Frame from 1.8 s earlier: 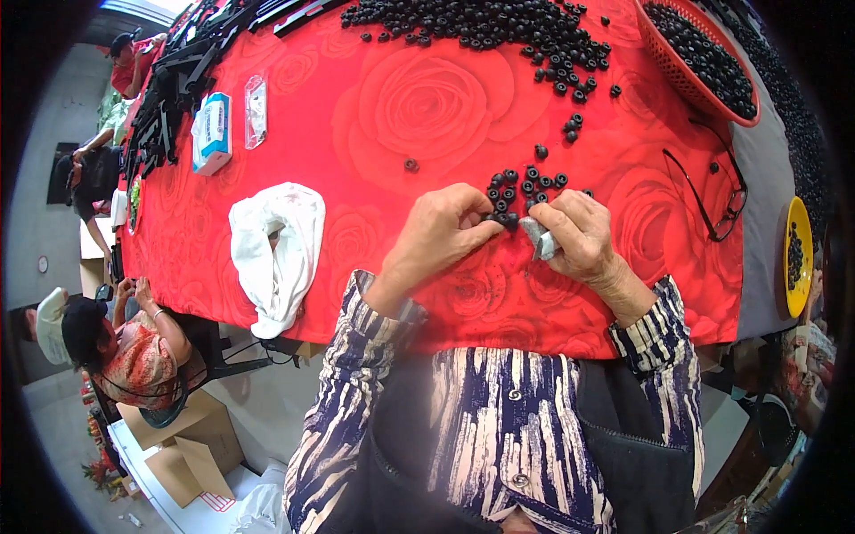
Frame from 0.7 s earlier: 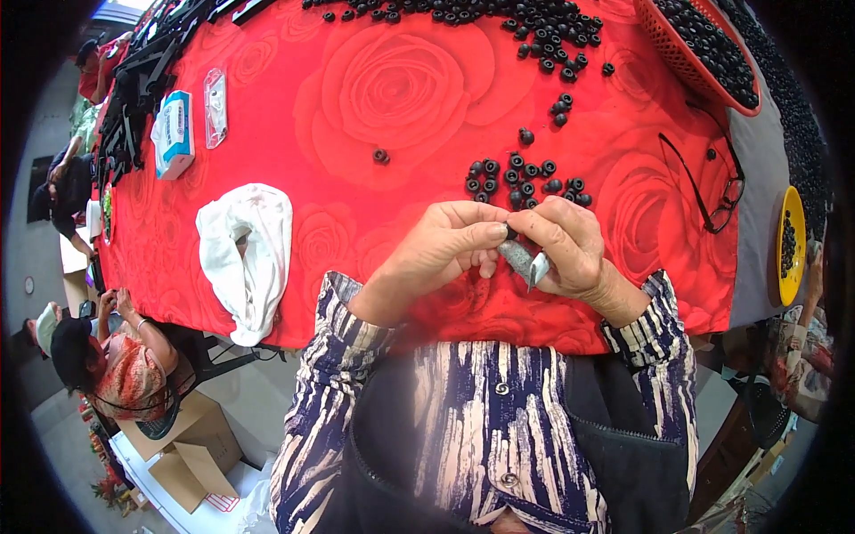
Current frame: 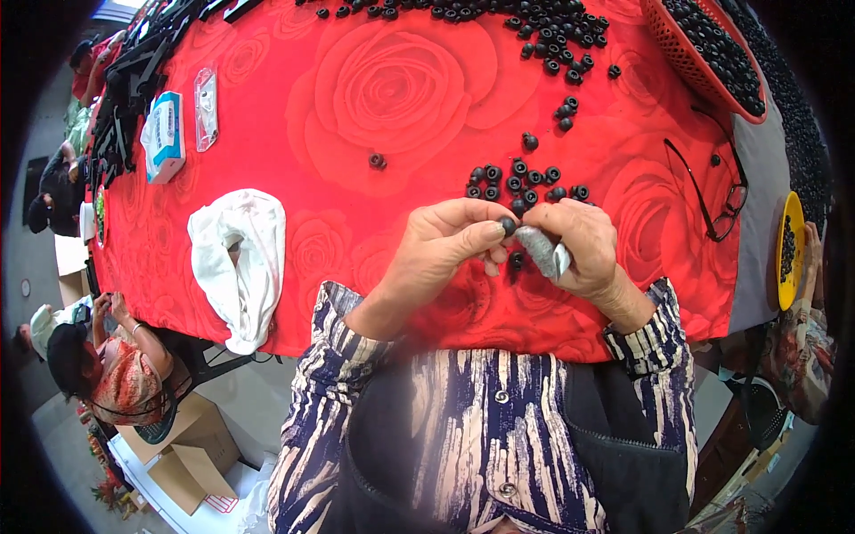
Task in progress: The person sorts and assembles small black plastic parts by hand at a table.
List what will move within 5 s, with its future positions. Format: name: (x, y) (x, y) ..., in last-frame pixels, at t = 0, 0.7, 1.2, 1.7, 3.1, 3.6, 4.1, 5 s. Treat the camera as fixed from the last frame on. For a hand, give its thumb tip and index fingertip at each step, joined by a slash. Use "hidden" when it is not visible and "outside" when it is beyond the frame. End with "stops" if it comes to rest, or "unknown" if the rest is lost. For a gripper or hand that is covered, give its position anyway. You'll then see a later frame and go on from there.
small metal trimming blade: (560, 260) (527, 213) (519, 220) (518, 223) (541, 241) (540, 293) (530, 233) (515, 223)
left hand: (492, 225)/(509, 219) (486, 227)/(506, 219) (495, 231)/(511, 224) (494, 230)/(510, 227) (480, 221)/(496, 221) (498, 234)/(512, 239) (473, 212)/(489, 207) (487, 227)/(503, 226)
right hand: (523, 246)/(529, 216) (531, 234)/(528, 198) (527, 236)/(525, 203) (529, 241)/(524, 208) (520, 263)/(517, 216) (528, 268)/(522, 231) (509, 254)/(519, 204) (523, 242)/(516, 212)

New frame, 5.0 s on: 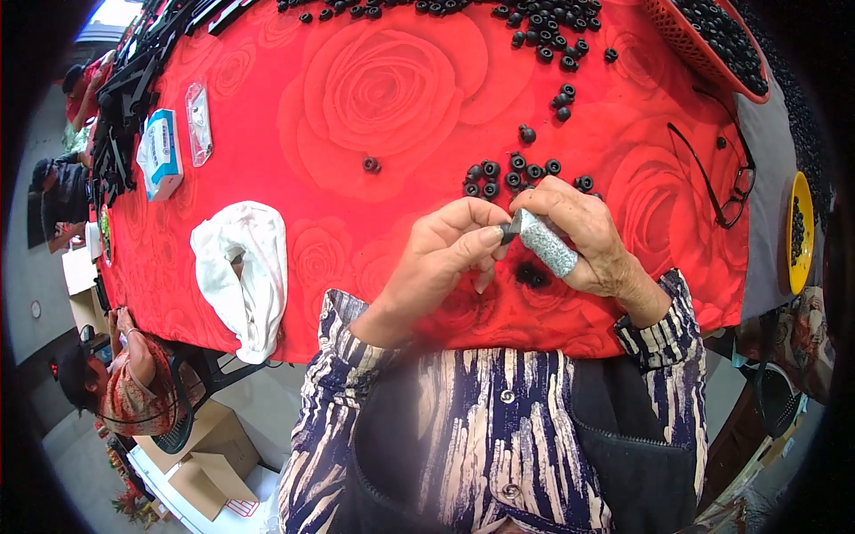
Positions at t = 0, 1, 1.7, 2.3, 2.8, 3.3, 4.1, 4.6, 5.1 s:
small metal trimming blade: (518, 222) (514, 227) (508, 220) (517, 226) (522, 246) (531, 263) (551, 264) (521, 224) (520, 228)
small round black plastic part: (506, 232) (351, 155) (346, 151) stops
small round black plastic part: hidden (458, 242) (465, 259) (485, 222) (508, 236) (512, 247) stops
left hand: (489, 227)/(506, 225) (358, 153)/(349, 150) (456, 245)/(444, 228) (482, 230)/(487, 215) (488, 231)/(510, 223) (499, 246)/(515, 239) (501, 254)/(516, 244) (495, 248)/(513, 235) (497, 244)/(512, 237)
right hand: (527, 240)/(519, 209) (521, 241)/(519, 211) (519, 238)/(513, 206) (522, 246)/(517, 213) (518, 258)/(515, 214) (522, 265)/(512, 224) (524, 276)/(523, 226) (535, 246)/(523, 207) (533, 249)/(523, 213)

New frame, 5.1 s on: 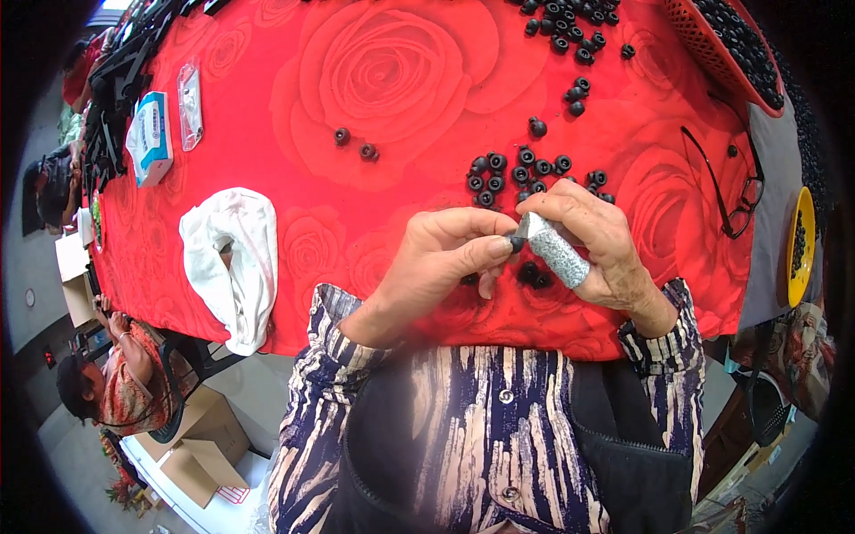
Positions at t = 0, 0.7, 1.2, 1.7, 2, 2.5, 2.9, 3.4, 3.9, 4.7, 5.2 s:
small metal trimming blade: (526, 226) (511, 263) (544, 273) (561, 272) (535, 222) (529, 224) (529, 222) (529, 223) (529, 223) (518, 238) (543, 280)
small round black plastic part: (516, 243) (476, 198) (522, 243) (524, 248) (514, 243) (515, 239) (514, 237) (513, 236) (515, 236) (505, 222) (523, 242)
left hand: (501, 242)/(518, 234) (462, 198)/(491, 195) (501, 236)/(527, 236) (504, 239)/(525, 237) (498, 235)/(519, 233) (497, 236)/(517, 230) (496, 233)/(517, 226) (497, 233)/(516, 229) (497, 233)/(518, 227) (488, 220)/(508, 216) (503, 237)/(523, 234)
right hand: (539, 248)/(531, 210) (525, 270)/(518, 231) (530, 267)/(524, 222) (528, 269)/(531, 227) (539, 249)/(533, 206) stops

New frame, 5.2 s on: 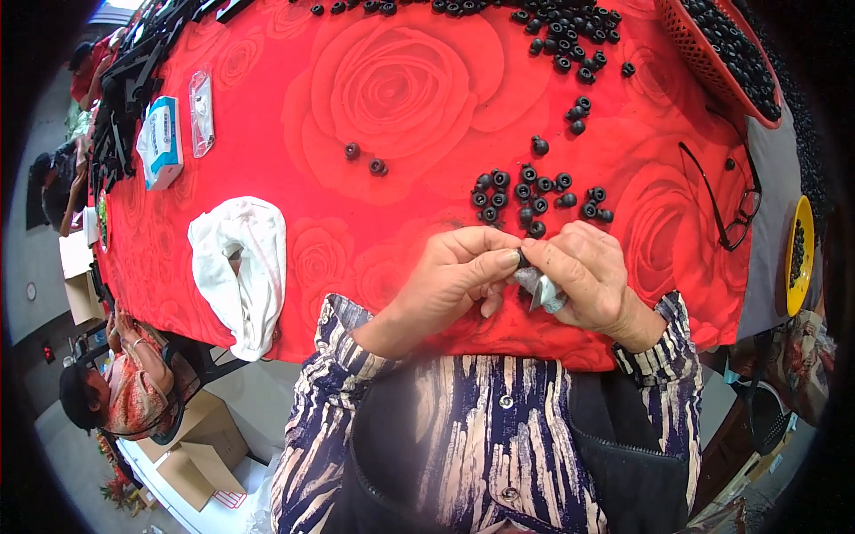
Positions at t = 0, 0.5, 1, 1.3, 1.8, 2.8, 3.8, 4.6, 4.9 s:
small metal trimming blade: (541, 292) (549, 308) (540, 230) (529, 234) (530, 236) (508, 290) (549, 278) (535, 258) (554, 250)
small round black plastic part: (522, 256) (520, 253) (515, 248) (516, 249) (516, 250) (501, 228) hidden (358, 161) (358, 161)
small round black plastic part: hidden hidden (475, 292) (475, 292) (475, 292) (475, 292) (475, 292) (473, 288) (497, 230)
left hand: (503, 252)/(523, 249) (502, 251)/(519, 247) (502, 248)/(514, 241) (502, 249)/(514, 239) (503, 250)/(514, 242) (484, 226)/(505, 223) (449, 192)/(444, 181) (480, 296)/(476, 269) (488, 234)/(497, 219)
right hand: (531, 280)/(527, 240) (532, 279)/(535, 250) (540, 256)/(538, 213) (537, 252)/(532, 218) (538, 257)/(533, 221) (522, 297)/(517, 267) (529, 257)/(537, 242) (520, 241)/(528, 230) (525, 251)/(531, 227)

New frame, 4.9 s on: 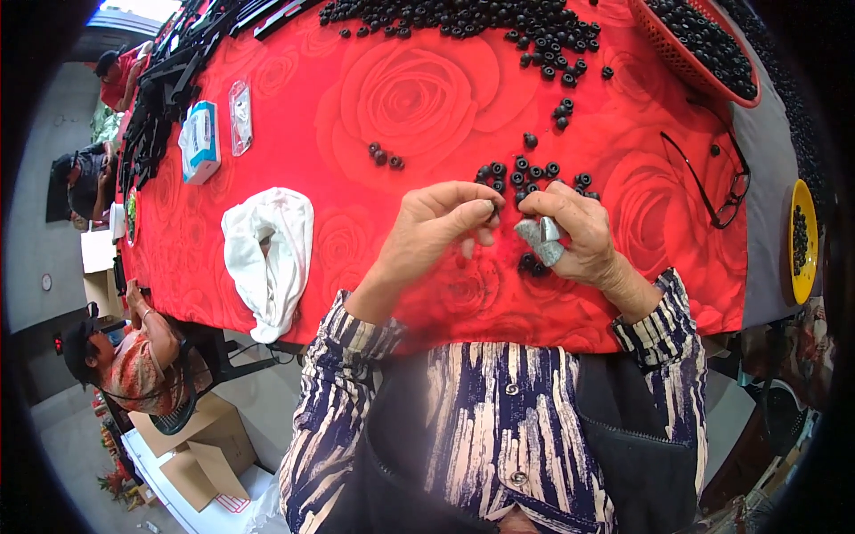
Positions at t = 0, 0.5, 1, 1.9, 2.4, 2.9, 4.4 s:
small metal trimming blade: (548, 230) (544, 231) (550, 259) (529, 221) (524, 222) (524, 224) (542, 264)
small round black plastic part: (494, 208) (516, 222) (518, 237) (510, 231) (509, 228) (509, 227) (518, 233)
left hand: (489, 216)/(497, 205) (499, 220)/(513, 214) (504, 235)/(519, 239) (502, 237)/(518, 232) (501, 232)/(518, 229) (500, 228)/(518, 231) (504, 235)/(523, 237)
right hand: (523, 232)/(526, 208) (522, 242)/(516, 207) (519, 256)/(518, 224) (534, 243)/(526, 205) (535, 239)/(526, 204) (534, 242)/(525, 207) (529, 264)/(521, 222)

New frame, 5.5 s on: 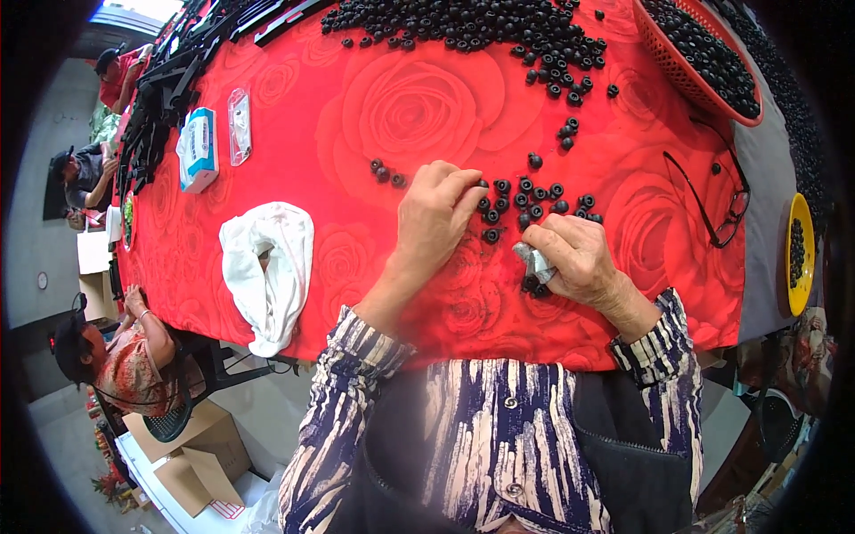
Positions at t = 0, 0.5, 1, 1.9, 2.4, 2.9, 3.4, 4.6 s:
small metal trimming blade: (536, 262) (548, 259) (548, 282) (527, 241) (527, 245) (529, 242) (531, 235) (528, 242)
small round black plastic part: (481, 186) (492, 210) (522, 255) (515, 256) (518, 257) (513, 249) hidden (515, 252)
left hand: (478, 192)/(473, 178) (490, 215)/(492, 206) (509, 252)/(524, 252) (505, 256)/(517, 249) (506, 256)/(517, 251) (500, 246)/(513, 244) unknown
right hand: (527, 256)/(531, 240) (529, 256)/(531, 231) (528, 275)/(520, 235) (536, 261)/(527, 226) stops

